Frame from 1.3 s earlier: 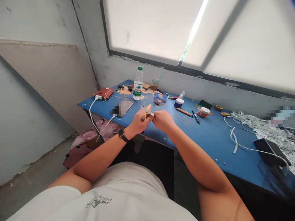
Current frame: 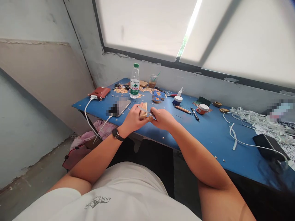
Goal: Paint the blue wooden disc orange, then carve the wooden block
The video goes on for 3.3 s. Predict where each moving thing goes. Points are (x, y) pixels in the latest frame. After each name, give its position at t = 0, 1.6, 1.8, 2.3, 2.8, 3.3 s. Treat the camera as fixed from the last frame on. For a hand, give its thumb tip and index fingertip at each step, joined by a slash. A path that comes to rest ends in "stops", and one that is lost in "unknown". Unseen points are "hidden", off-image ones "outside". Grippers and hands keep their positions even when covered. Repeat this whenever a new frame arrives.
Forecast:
left hand: (151, 118)/(146, 109) (152, 115)/(147, 113) (153, 117)/(150, 110) (154, 117)/(151, 112) (152, 115)/(147, 114) (153, 117)/(152, 112)
right hand: (150, 118)/(150, 117) (151, 115)/(154, 117) (153, 117)/(153, 119) (156, 117)/(155, 118) (154, 115)/(156, 116) (156, 117)/(155, 117)

